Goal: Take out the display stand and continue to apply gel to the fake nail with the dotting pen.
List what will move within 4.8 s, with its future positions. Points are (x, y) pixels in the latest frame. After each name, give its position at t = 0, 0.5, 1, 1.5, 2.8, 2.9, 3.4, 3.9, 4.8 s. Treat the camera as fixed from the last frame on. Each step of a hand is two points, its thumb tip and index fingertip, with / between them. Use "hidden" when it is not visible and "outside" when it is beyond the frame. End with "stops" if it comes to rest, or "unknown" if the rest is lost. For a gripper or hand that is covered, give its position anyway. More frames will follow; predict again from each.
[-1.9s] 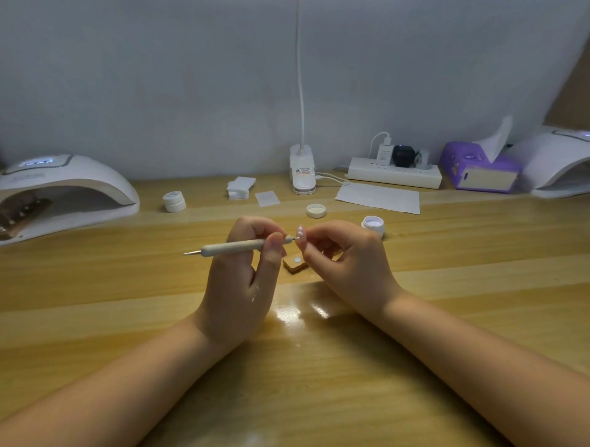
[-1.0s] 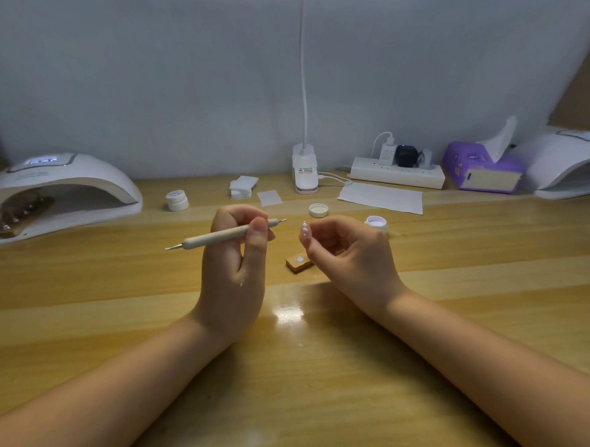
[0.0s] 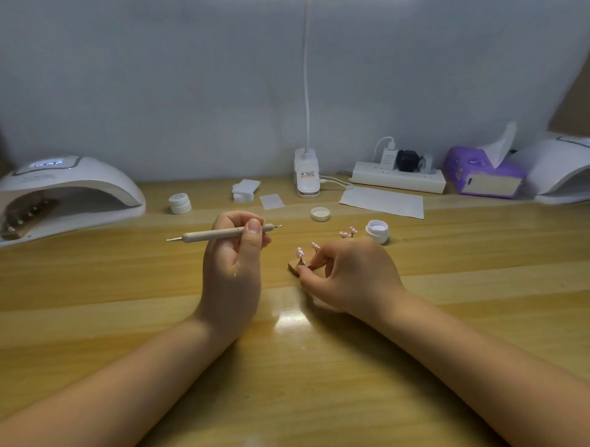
white dotting pen: (225, 233) (232, 236) (249, 219) (245, 201) (220, 177) (224, 181) (222, 192) (226, 193) (225, 199)
open white gel jar: (377, 231) (377, 231) (361, 208) (311, 220) (303, 223) (303, 222) (325, 199) (331, 206) (321, 202)
left hand: (255, 221)/(264, 222) (264, 224)/(272, 224) (287, 214)/(292, 214) (286, 195)/(292, 199) (243, 156)/(250, 176) (248, 162)/(254, 184) (248, 184)/(264, 189) (250, 179)/(267, 189) (249, 188)/(263, 192)
right hand: (296, 259)/(307, 262) (366, 246)/(384, 198) (347, 217)/(370, 166) (299, 242)/(318, 160) (285, 242)/(317, 174) (284, 243)/(317, 174) (311, 205)/(343, 160) (314, 217)/(346, 168) (304, 217)/(339, 161)

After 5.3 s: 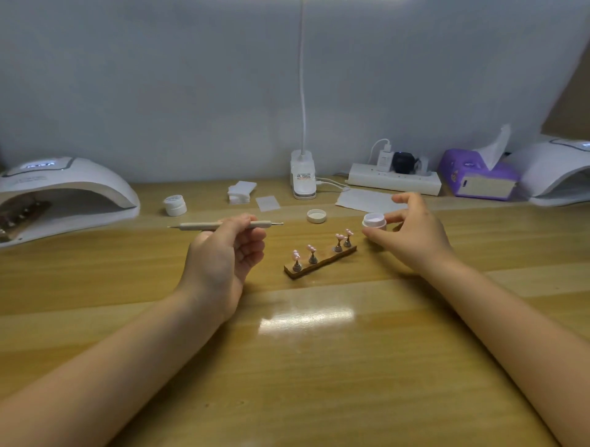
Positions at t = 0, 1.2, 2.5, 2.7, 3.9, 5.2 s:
white dotting pen: (226, 225) (221, 236) (242, 230) (242, 229) (246, 235) (236, 229)
pink fake nail on a metal peg: (297, 261) (297, 258) (311, 221) stops
left hand: (247, 215)/(259, 217) (242, 225)/(250, 226) (284, 218)/(292, 212) (284, 217)/(290, 213) (285, 223)/(291, 217) (278, 216)/(286, 211)
right hand: (363, 225)/(390, 194) (291, 261)/(291, 260) (310, 227)/(307, 218) stops

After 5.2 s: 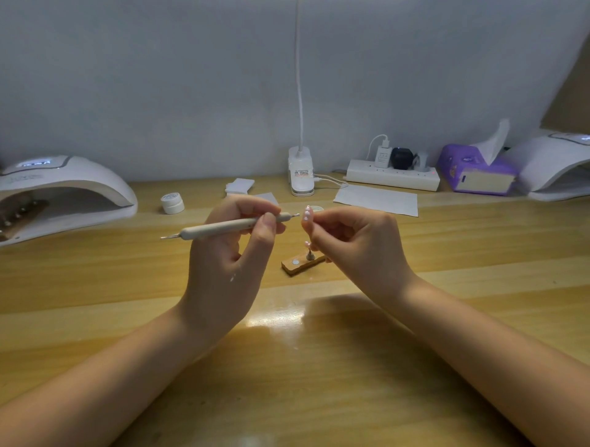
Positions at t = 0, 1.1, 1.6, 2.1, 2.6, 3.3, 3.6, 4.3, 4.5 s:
white dotting pen: (231, 226) (243, 230) stops
left hand: (273, 212)/(281, 207) (284, 218)/(291, 213) (281, 216)/(286, 213) (285, 218)/(291, 213) (284, 216)/(290, 212) (280, 216)/(286, 214) stops

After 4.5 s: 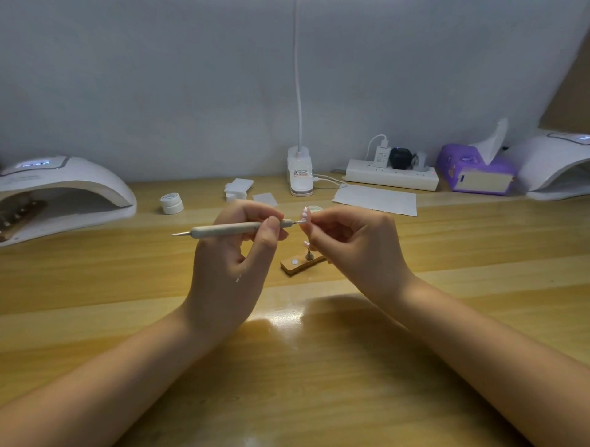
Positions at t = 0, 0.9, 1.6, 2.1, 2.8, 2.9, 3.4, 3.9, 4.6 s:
white dotting pen: (238, 228) (237, 228) (239, 229) (223, 224) (246, 249) (250, 253) (260, 257) (255, 255) (233, 245)
pink fake nail on a metal peg: (305, 217) (303, 218) (304, 219) (307, 217) (291, 255) (293, 255) (291, 258) (291, 258) (285, 204)
wooden display stand with fake nails: (314, 260) (314, 260) (314, 260) (314, 260) (314, 260) (314, 260) (314, 260) (316, 260) (316, 215)
left hand: (277, 215)/(282, 212) (278, 215)/(284, 213) (278, 216)/(284, 213) (259, 209)/(266, 203) (263, 236)/(275, 232) (265, 238)/(276, 232) (271, 242)/(279, 238) (264, 240)/(275, 236) (244, 227)/(253, 223)
right hand: (304, 225)/(300, 217) (304, 226)/(300, 218) (304, 225)/(300, 215) (305, 224)/(305, 215) (289, 252)/(289, 257) (289, 251)/(289, 256) (348, 245)/(363, 253) (337, 254)/(338, 237) (348, 232)/(356, 220)

